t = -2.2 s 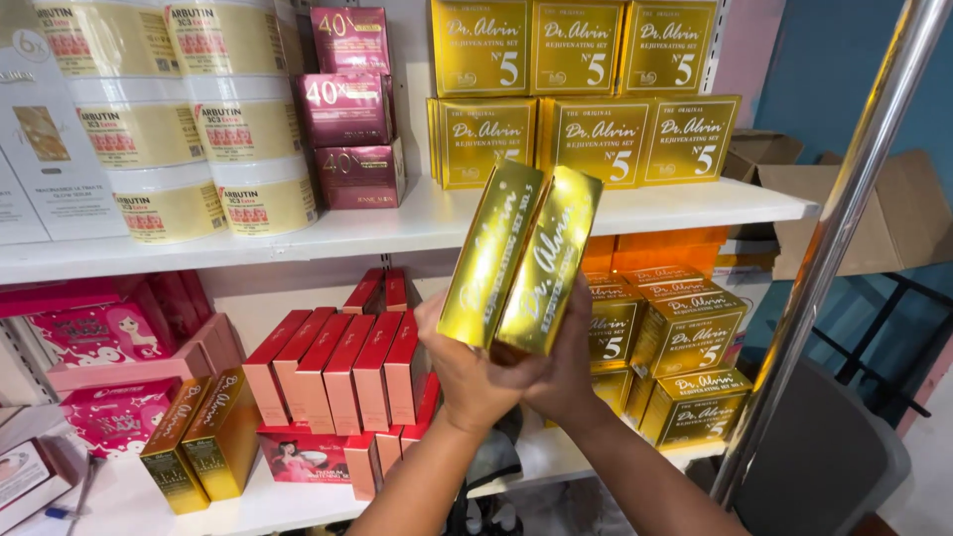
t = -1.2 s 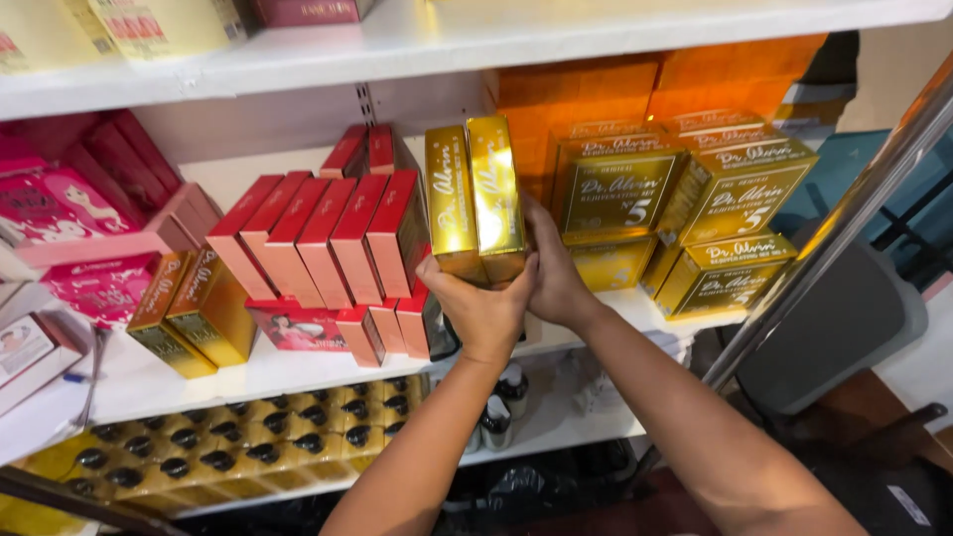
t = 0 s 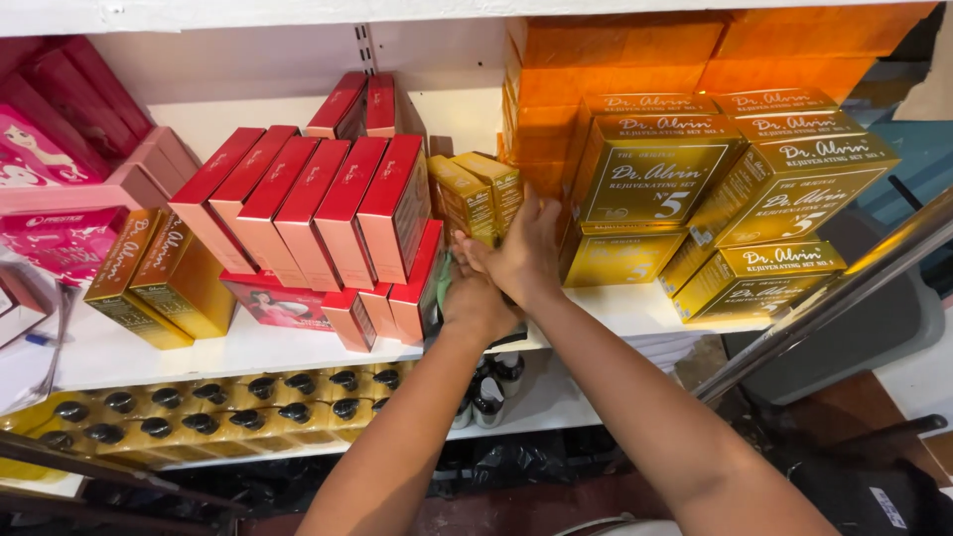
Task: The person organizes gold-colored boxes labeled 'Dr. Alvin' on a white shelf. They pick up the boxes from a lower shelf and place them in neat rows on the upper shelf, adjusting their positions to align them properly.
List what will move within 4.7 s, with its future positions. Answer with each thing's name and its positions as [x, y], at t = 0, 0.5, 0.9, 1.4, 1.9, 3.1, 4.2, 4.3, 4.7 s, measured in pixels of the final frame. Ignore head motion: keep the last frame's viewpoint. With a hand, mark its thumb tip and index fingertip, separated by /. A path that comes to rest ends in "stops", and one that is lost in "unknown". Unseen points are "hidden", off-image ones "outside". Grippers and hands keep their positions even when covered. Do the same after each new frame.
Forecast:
pair of gold Dr. Alvin boxes: [476, 194] [457, 190] [453, 187] [454, 180] [457, 179] [470, 169] [490, 121] stops
green and grey cloth: [444, 298] [433, 318] [452, 360] [454, 352] [464, 340] [547, 275] stops
left hand: [524, 306]/[470, 236] [476, 306]/[470, 293] [473, 327]/[458, 260] [493, 292]/[462, 231] [491, 296]/[471, 284] [486, 213]/[465, 164] [567, 161]/[562, 141] [603, 147]/[599, 134] outside
right hand: [470, 246]/[530, 180] [449, 241]/[483, 184] [446, 241]/[471, 186] [447, 229]/[448, 190] [439, 227]/[452, 184] [510, 264]/[508, 205] [571, 165]/[578, 100] [601, 137]/[617, 63] outside

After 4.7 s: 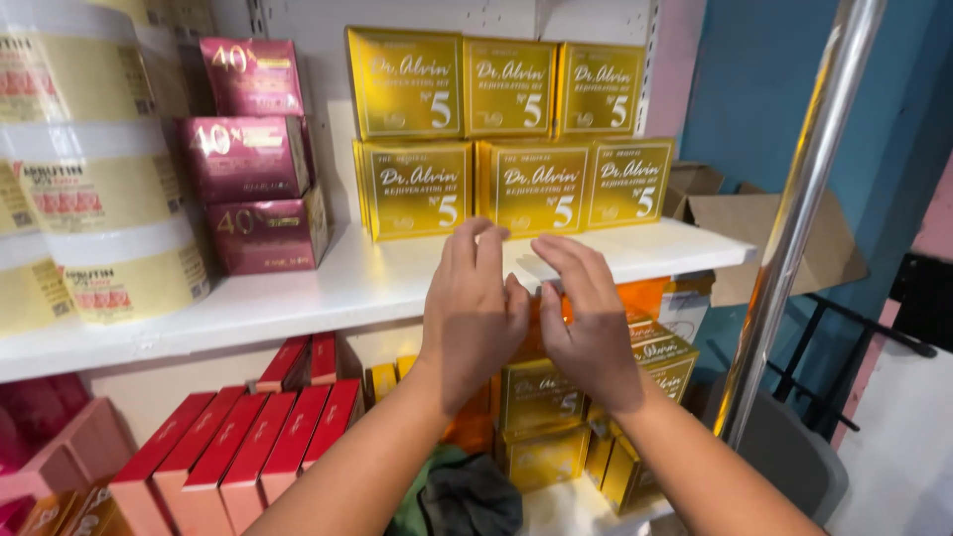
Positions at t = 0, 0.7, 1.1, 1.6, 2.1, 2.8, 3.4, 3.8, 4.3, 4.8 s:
gold Dr. Alvin box: [628, 185] [628, 185] [628, 185] [635, 176] [643, 181] [546, 199] [542, 199] [533, 202] [535, 212] [573, 212]
gold Dr. Alvin box: [536, 189] [536, 189] [535, 178] [541, 182] [523, 189] [503, 202] [507, 169] [512, 169] [558, 172] [637, 191]
left hand: [509, 281]/[502, 231] [529, 179]/[487, 114] [520, 186]/[477, 140] [532, 169]/[505, 131] [513, 160]/[474, 132] [482, 112]/[491, 123] [542, 162]/[453, 154] [525, 160]/[465, 159] [547, 226]/[513, 192] [629, 309]/[542, 193]
right hand: [547, 289]/[538, 243] [546, 197]/[589, 116] [561, 189]/[597, 129] [585, 187]/[600, 118] [589, 157]/[616, 128] [496, 131]/[513, 109] [557, 183]/[559, 171] [573, 173]/[561, 171] [573, 204]/[568, 171] [624, 254]/[640, 185]

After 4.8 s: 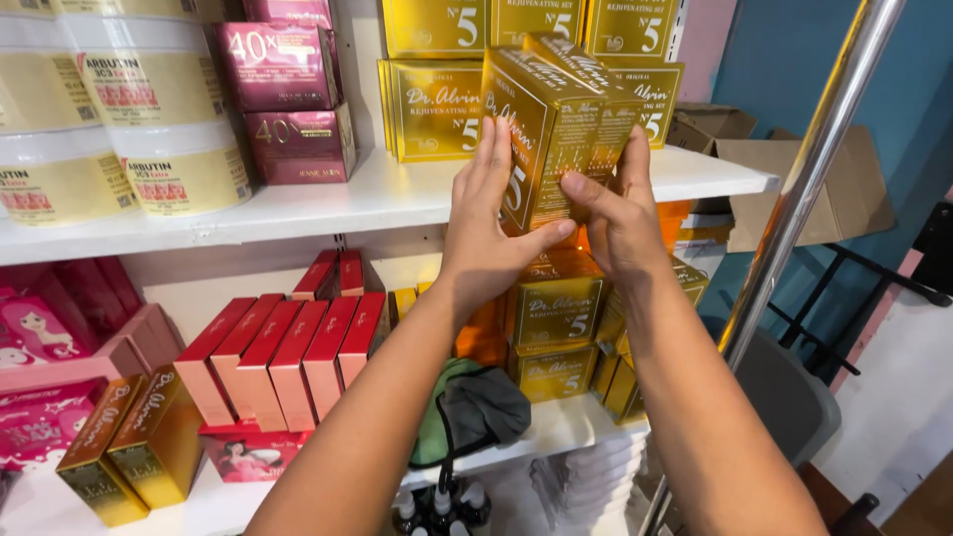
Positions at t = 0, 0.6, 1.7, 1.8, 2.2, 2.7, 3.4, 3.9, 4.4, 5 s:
gold Dr. Alvin box: [536, 141] [512, 277] [401, 325] [398, 319] [395, 296] [392, 291] [385, 282] [365, 275] stops
gold Dr. Alvin box: [596, 122] [593, 267] [433, 318] [429, 310] [423, 291] [418, 287] [422, 279] [417, 268] stops
left hand: [571, 231]/[496, 117] [544, 343]/[461, 257] [436, 365]/[389, 323] [437, 359]/[380, 324] [413, 332]/[382, 300] [423, 338]/[372, 296] [416, 348]/[403, 319] [434, 337]/[429, 300] [461, 307]/[461, 267] [463, 199]/[445, 136]
right hand: [569, 178]/[596, 115] [536, 352]/[577, 276] [443, 357]/[454, 314] [442, 353]/[452, 311] [435, 326]/[438, 301] [428, 337]/[444, 312] [420, 350]/[426, 311] [443, 334]/[435, 292] [474, 298]/[465, 259] [492, 164]/[484, 105]

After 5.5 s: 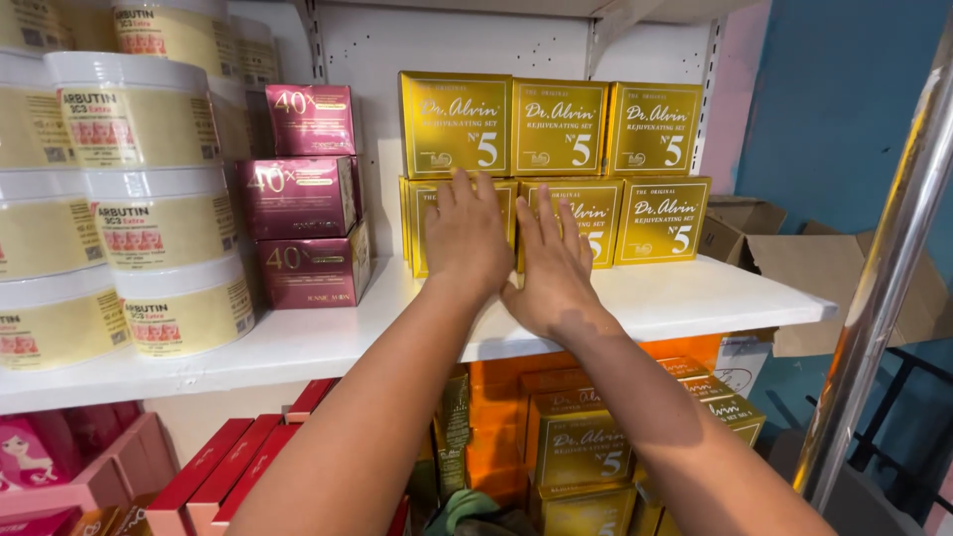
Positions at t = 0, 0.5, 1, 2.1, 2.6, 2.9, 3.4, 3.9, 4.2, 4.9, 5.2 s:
gold Dr. Alvin box: [457, 125] [457, 125] [457, 125] [458, 138] [469, 131] [472, 121] [477, 112] [483, 214] [470, 239] [475, 249] [483, 259]
gold Dr. Alvin box: [459, 228] [459, 228] [459, 228] [459, 228] [459, 228] [459, 228] [459, 228] [430, 223] [413, 220] [427, 230] [430, 235]
left hand: [493, 232]/[474, 173] [466, 245]/[407, 219] [461, 254]/[407, 224] [469, 201]/[397, 179] [463, 171]/[416, 147] [461, 154]/[424, 135] [456, 158]/[404, 132] [455, 240]/[423, 222] [453, 269]/[401, 242] [469, 272]/[431, 240] [475, 274]/[410, 233]
right hand: [505, 287]/[527, 196] [507, 284]/[525, 195] [529, 267]/[556, 189] [539, 254]/[558, 189] [536, 251]/[548, 179] [543, 237]/[562, 166] [528, 233]/[559, 170] [515, 260]/[529, 232] [518, 275]/[528, 223] [509, 286]/[526, 230] [504, 276]/[522, 234]

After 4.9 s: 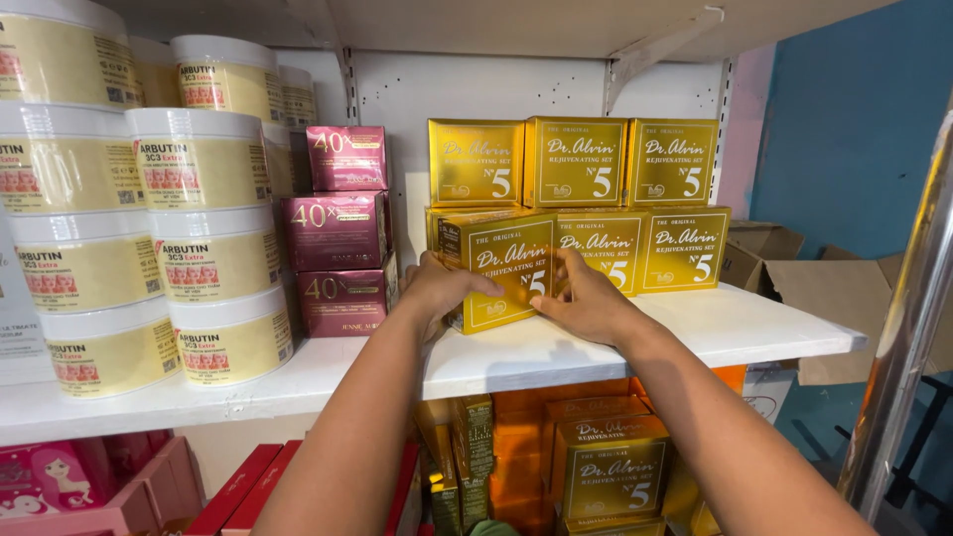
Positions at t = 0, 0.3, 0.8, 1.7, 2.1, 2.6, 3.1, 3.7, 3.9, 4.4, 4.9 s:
gold Dr. Alvin box: [503, 271] [512, 280] [557, 345] outside outside outside outside outside outside outside outside
gold Dr. Alvin box: [454, 253] [459, 259] [525, 283] [586, 530] outside outside outside outside outside outside outside
green and grey cloth: [503, 535] [503, 535] [503, 535] [503, 535] [503, 535] outside outside outside outside outside outside
left hand: [496, 293]/[458, 262] [504, 295]/[440, 256] [508, 356]/[465, 305] outside/[509, 528] outside/[520, 522] outside outside outside outside outside outside
right hand: [534, 307]/[550, 253] [530, 298]/[546, 257] [581, 346]/[587, 277] outside/[604, 531] outside outside outside outside outside outside outside

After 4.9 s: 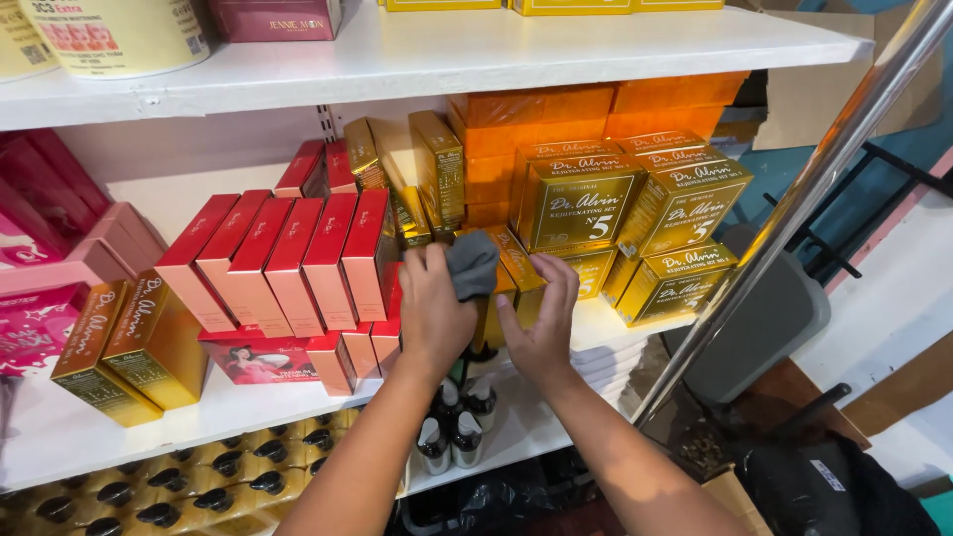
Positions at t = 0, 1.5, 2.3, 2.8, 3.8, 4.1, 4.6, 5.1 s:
green and grey cloth: [468, 275] [436, 262] hidden hidden hidden hidden hidden hidden
left hand: [464, 298]/[445, 248] outside outside outside outside outside outside outside
right hand: [502, 297]/[536, 258] outside outside outside outside outside outside outside

